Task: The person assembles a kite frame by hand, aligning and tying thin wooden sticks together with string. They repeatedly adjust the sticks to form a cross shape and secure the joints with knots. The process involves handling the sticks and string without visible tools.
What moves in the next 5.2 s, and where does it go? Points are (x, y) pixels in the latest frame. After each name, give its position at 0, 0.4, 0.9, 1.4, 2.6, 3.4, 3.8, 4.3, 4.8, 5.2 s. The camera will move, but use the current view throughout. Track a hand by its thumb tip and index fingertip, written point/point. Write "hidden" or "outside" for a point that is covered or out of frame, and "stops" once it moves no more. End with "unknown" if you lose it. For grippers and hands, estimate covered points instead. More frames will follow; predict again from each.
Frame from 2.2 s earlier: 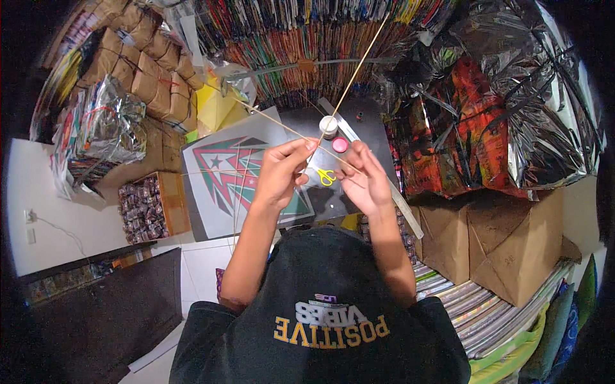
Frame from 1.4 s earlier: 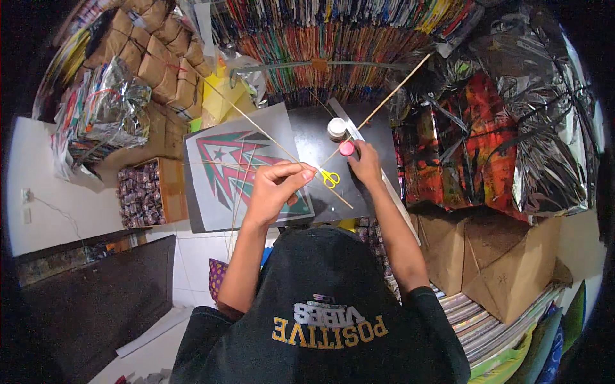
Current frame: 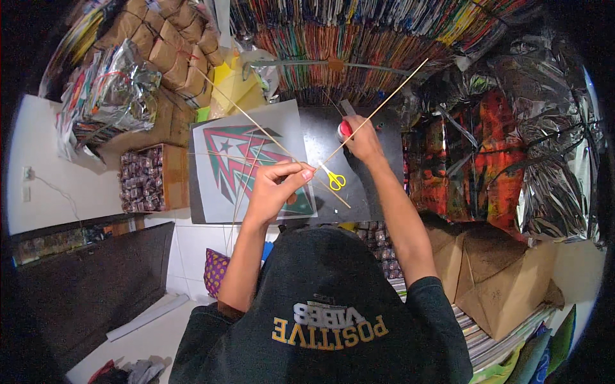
crossed thin wooden sticks (kite frame): (316, 170) (311, 161) (308, 150) (301, 159) (336, 169) (341, 176) (335, 175) (341, 181) (337, 184) (332, 181)
left hand: (309, 173)/(312, 171) (303, 163)/(308, 162) (301, 151)/(306, 149) (294, 158)/(298, 157) (333, 172)/(336, 167) (334, 179)/(340, 170) (330, 177)/(335, 174) (337, 182)/(341, 178) (332, 182)/(336, 179) (332, 188)/(332, 182)
right hand: (345, 135)/(347, 116) (347, 134)/(347, 115) (318, 181)/(309, 181) (378, 162)/(369, 161) (353, 174)/(338, 173) (359, 176)/(349, 176) (351, 186)/(343, 193) (369, 180)/(348, 175) (375, 176)/(349, 163) (334, 183)/(343, 188)

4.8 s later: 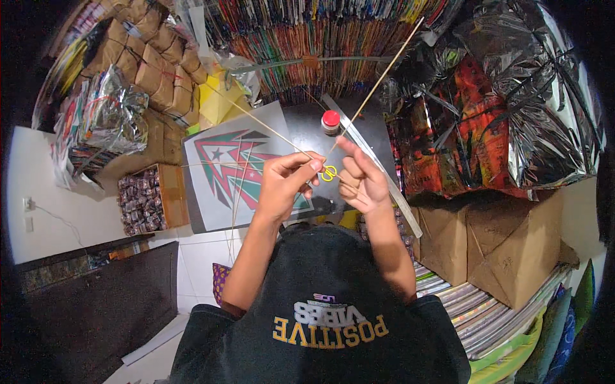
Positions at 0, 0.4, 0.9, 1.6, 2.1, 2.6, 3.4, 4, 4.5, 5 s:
crossed thin wooden sticks (kite frame): (322, 164) (318, 164) (313, 169) (310, 179) (303, 180) (292, 172) (281, 156) (284, 156) (283, 154) (303, 160)
left hand: (316, 162)/(321, 160) (318, 168)/(317, 163) (314, 175)/(312, 172) (309, 182)/(308, 181) (297, 179)/(299, 178) (288, 174)/(290, 171) (277, 156)/(279, 153) (279, 156)/(283, 152) (276, 152)/(281, 150) (295, 160)/(302, 157)
right hand: (358, 151)/(332, 144) (321, 167)/(330, 170) (318, 173)/(345, 186) (315, 183)/(343, 193) (331, 174)/(328, 176) (350, 153)/(346, 151) (342, 178)/(345, 161) (344, 172)/(344, 131) (323, 178)/(317, 180) (315, 174)/(310, 176)

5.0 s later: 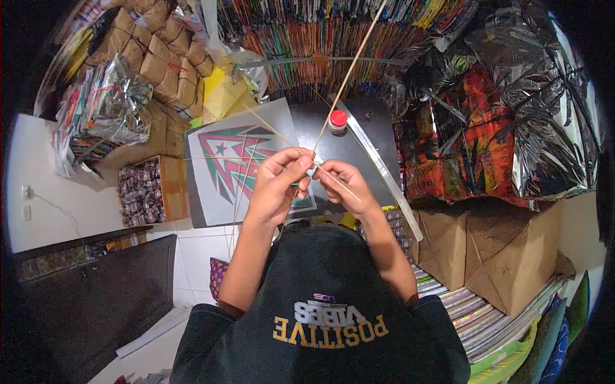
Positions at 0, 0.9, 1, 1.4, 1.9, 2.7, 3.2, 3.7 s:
crossed thin wooden sticks (kite frame): (311, 159) (315, 159) (315, 160) (325, 174) (327, 175) (314, 164) (309, 154) (308, 154)
left hand: (305, 159)/(311, 157) (302, 156)/(312, 158) (304, 157)/(313, 158) (318, 171)/(321, 167) (323, 175)/(323, 170) (311, 164)/(310, 163) (306, 154)/(305, 153) (304, 151)/(305, 152)
right hand: (322, 174)/(317, 176) (330, 167)/(328, 147) (328, 171)/(322, 156) (331, 165)/(329, 161) (330, 164)/(326, 160) (382, 153)/(373, 152) (373, 181)/(364, 190) (367, 167)/(361, 137)

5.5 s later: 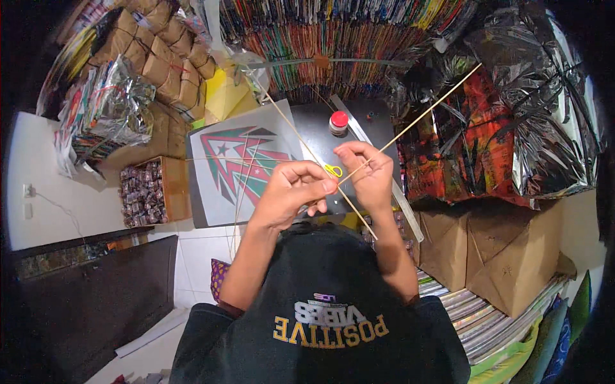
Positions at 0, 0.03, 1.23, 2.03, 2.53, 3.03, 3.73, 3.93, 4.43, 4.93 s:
crossed thin wooden sticks (kite frame): (337, 185) (337, 185) (331, 184) (325, 174) (331, 184) (332, 188) (321, 192) (301, 176) (270, 167) (242, 162)
left hand: (331, 182)/(332, 181) (332, 183)/(332, 181) (331, 184)/(330, 181) (323, 174)/(324, 175) (333, 187)/(329, 186) (333, 189)/(332, 187) (323, 192)/(320, 187) (302, 176)/(303, 169) (238, 165)/(244, 163) (229, 177)/(234, 161)
right hand: (341, 150)/(337, 148) (341, 150)/(337, 147) (340, 178)/(343, 184) (332, 180)/(330, 168) (333, 190)/(341, 189) (333, 191)/(355, 194) (348, 169)/(361, 182) (332, 183)/(328, 179) (312, 167)/(310, 167) (294, 159)/(291, 148)

